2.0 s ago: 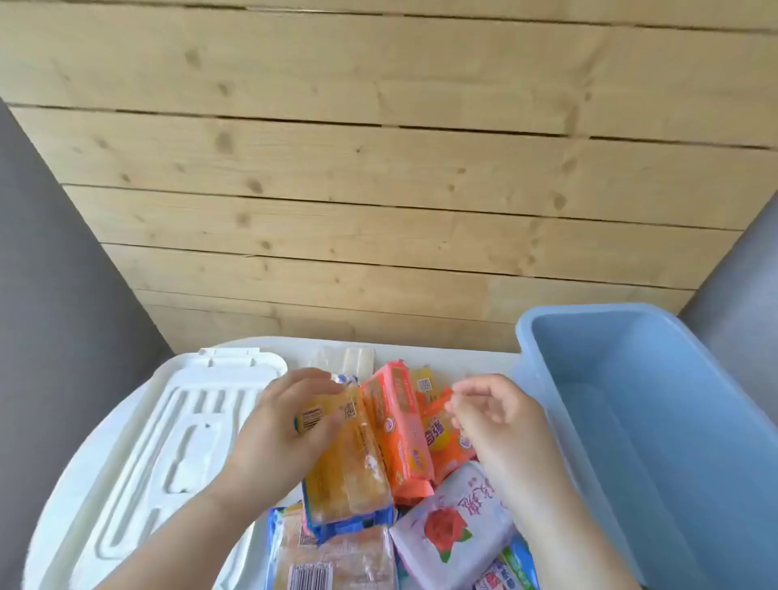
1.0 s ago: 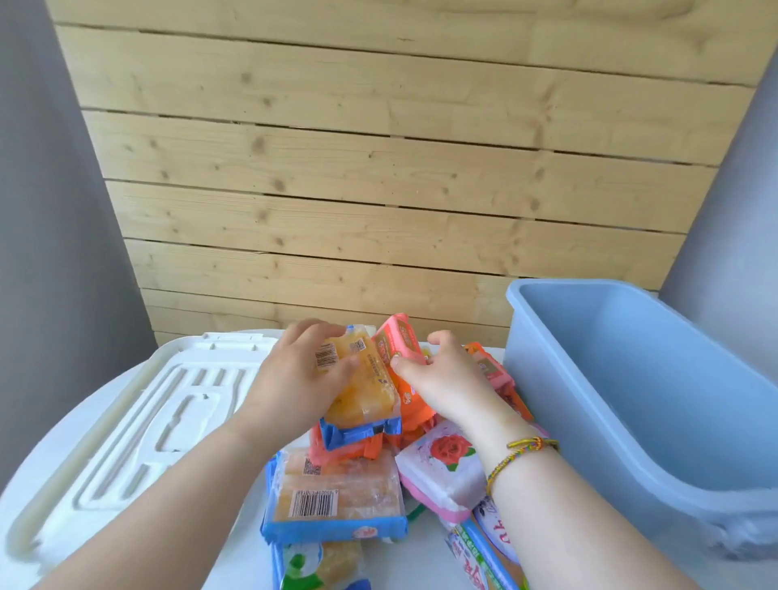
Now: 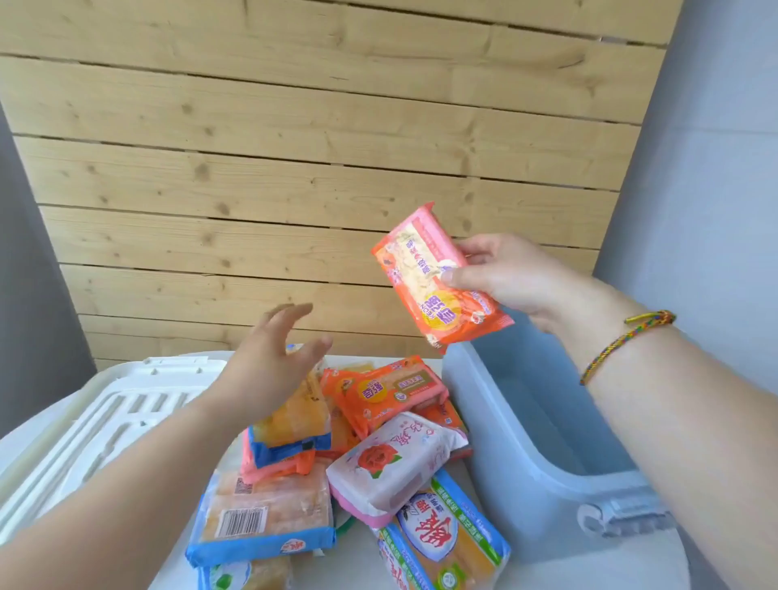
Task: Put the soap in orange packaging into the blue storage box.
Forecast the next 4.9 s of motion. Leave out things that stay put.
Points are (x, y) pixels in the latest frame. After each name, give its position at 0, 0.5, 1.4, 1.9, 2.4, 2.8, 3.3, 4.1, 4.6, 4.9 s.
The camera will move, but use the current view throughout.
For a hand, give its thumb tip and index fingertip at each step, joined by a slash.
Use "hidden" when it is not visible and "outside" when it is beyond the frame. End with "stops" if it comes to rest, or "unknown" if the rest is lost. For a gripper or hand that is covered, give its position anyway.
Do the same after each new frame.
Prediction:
orange and pink soap pack: (435, 280) (544, 350) (505, 373) (519, 358) stops
orange and pink soap pack: (389, 392) (389, 392) (389, 392) (389, 392) (391, 391) (396, 384) (515, 283) (497, 381) (512, 387) (506, 385)
left hand: (331, 329)/(318, 297) (483, 328)/(468, 316) (492, 326)/(463, 300) (357, 388)/(340, 328) (354, 392)/(326, 326) (352, 393)/(323, 327) (446, 370)/(419, 339) (530, 395)/(490, 320) stops
right hand: (437, 284)/(430, 260) (544, 351)/(530, 329) (511, 354)/(510, 347) (452, 325)/(448, 325) (397, 410)/(373, 362) (392, 405)/(381, 383) (492, 293)/(493, 288) (497, 396)/(492, 357) (507, 373)/(488, 343) (502, 387)/(491, 352)

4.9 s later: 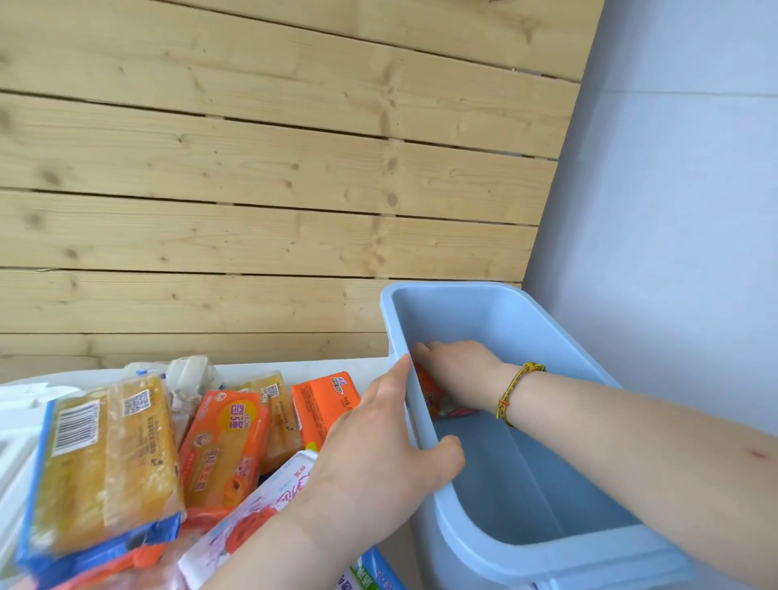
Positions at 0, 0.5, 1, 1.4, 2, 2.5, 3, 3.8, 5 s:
orange and pink soap pack: (438, 392) (461, 398) stops
yellow soap in clear and blue wrapper: (103, 472) (103, 472) (94, 473) (118, 424) (506, 352) (440, 400) (441, 406) (471, 415) (471, 415)
orange and pink soap pack: (122, 563) (122, 563) (122, 563) (122, 563) (122, 563) (122, 563) (122, 563) (106, 495) (496, 289)
left hand: (460, 425)/(411, 329) (297, 372)/(327, 350) (24, 493)/(45, 441) (13, 458)/(65, 398) (434, 381)/(382, 317) (435, 396)/(405, 328) (438, 395)/(407, 326) (62, 541)/(52, 483) (370, 421)/(324, 333)
right hand: (434, 392)/(421, 350) (468, 307)/(449, 325) (69, 443)/(101, 466) (106, 391)/(147, 366) (501, 357)/(474, 311) (443, 400)/(429, 378) (443, 390)/(425, 367) (145, 441)/(141, 464) (497, 292)/(477, 231)

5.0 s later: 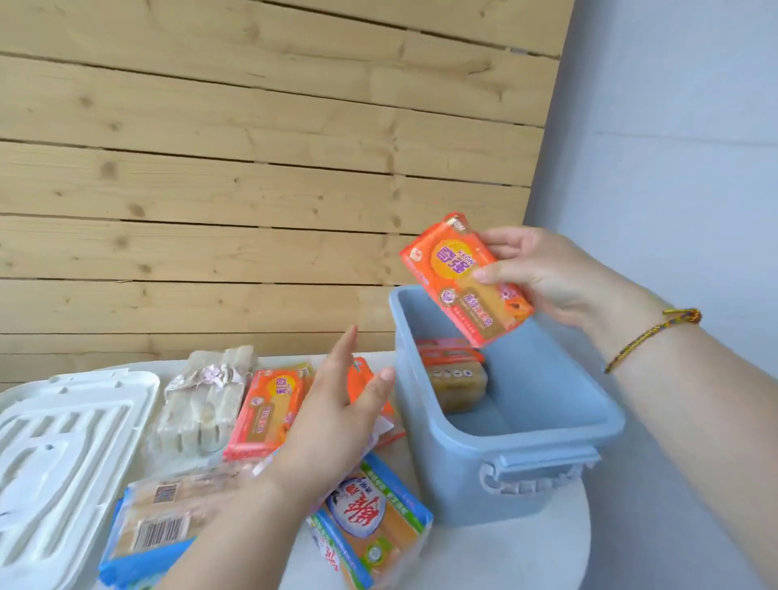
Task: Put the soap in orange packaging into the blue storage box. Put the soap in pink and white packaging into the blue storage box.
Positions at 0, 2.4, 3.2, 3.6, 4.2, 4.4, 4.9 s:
orange and pink soap pack: (467, 280) (470, 398) stops
pink and white rose soap pack: (377, 432) (377, 432) (377, 432) (301, 470) (322, 369) (416, 284) (518, 362)
left hand: (387, 361)/(355, 311) (444, 380)/(432, 319) (228, 437)/(242, 427) (209, 453)/(223, 442) (222, 421)/(232, 390) (313, 388)/(323, 357) (441, 373)/(424, 324)
right hand: (468, 282)/(456, 243) (458, 346)/(453, 359) (351, 352)/(337, 335) (338, 460)/(281, 429) (367, 362)/(335, 346) (431, 299)/(422, 273) (508, 337)/(507, 322)

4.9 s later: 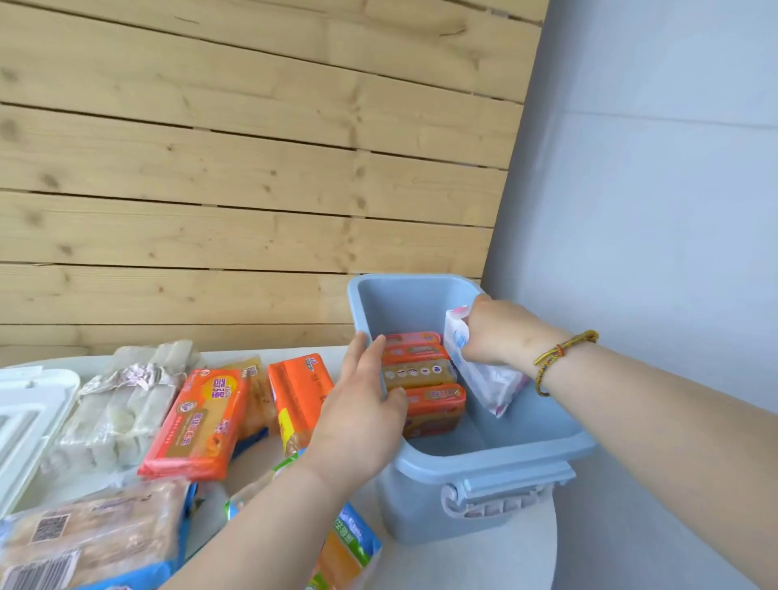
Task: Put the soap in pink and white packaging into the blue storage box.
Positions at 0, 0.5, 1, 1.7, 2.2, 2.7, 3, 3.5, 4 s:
pink and white rose soap pack: (484, 362) (458, 363) (454, 365) (453, 374) (447, 377) stops
orange and pink soap pack: (197, 423) (197, 423) (197, 423) (197, 423) (197, 423) (187, 426) (207, 421) (216, 389) (422, 301)
left hand: (394, 377)/(379, 319) (391, 378)/(384, 315) (389, 379)/(386, 316) (393, 377)/(391, 316) (358, 376)/(356, 331) (147, 544)/(179, 554) (149, 565)/(181, 564) (139, 540)/(168, 523) (280, 416)/(285, 382)
right hand: (473, 334)/(474, 317) (456, 348)/(458, 329) (462, 404)/(465, 344) (459, 376)/(451, 359) (444, 319)/(428, 322) (207, 404)/(225, 387) (175, 406)/(242, 379) (196, 387)/(213, 373) (423, 323)/(405, 268)

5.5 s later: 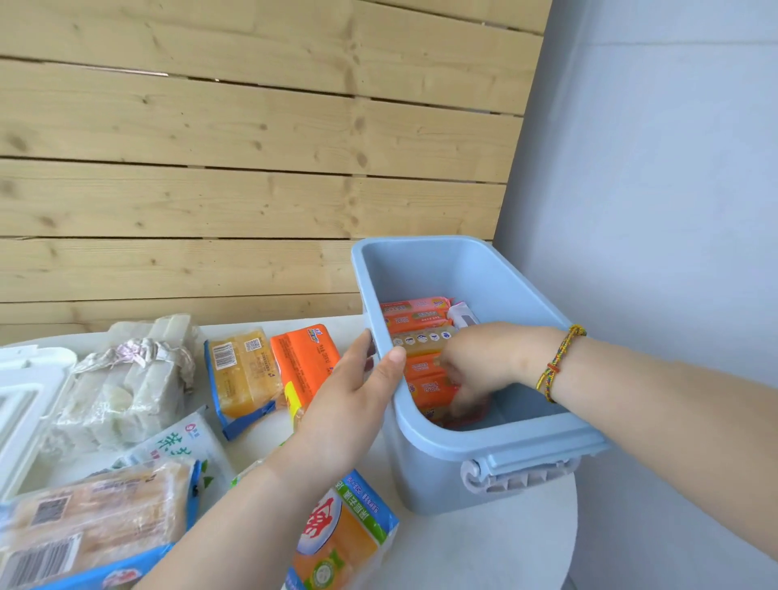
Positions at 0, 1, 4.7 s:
orange and pink soap pack: (435, 394) (455, 390) (455, 390)
bright orange P&G soap pack: (308, 367) (301, 379) (467, 414)
left hand: (401, 339)/(411, 317) (111, 489)/(139, 551) (396, 318)/(397, 269)
right hand: (443, 409)/(460, 383) (267, 380)/(332, 335) (499, 401)/(502, 405)

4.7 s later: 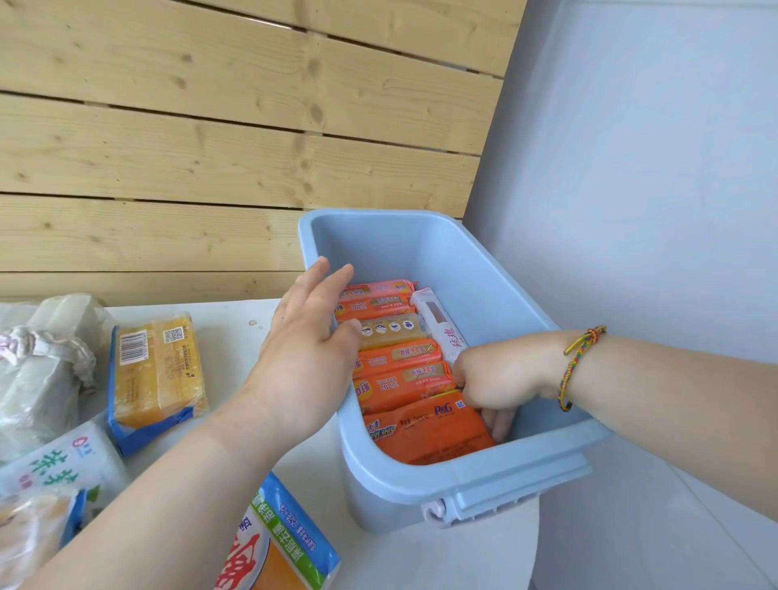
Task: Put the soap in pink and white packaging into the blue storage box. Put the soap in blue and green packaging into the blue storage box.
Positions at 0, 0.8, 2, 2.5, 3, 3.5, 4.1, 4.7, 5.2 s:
blue and green soap pack: (34, 535) (34, 535) (34, 535) outside outside (393, 231) (368, 263) stops
left hand: (347, 310)/(352, 249) (352, 314)/(338, 250) outside outside unknown
right hand: (463, 402)/(467, 410) (452, 355)/(456, 363) outside/(135, 430) outside outside (424, 252)/(401, 216) (384, 260)/(372, 235) (368, 263)/(368, 226) (350, 215)/(351, 208)

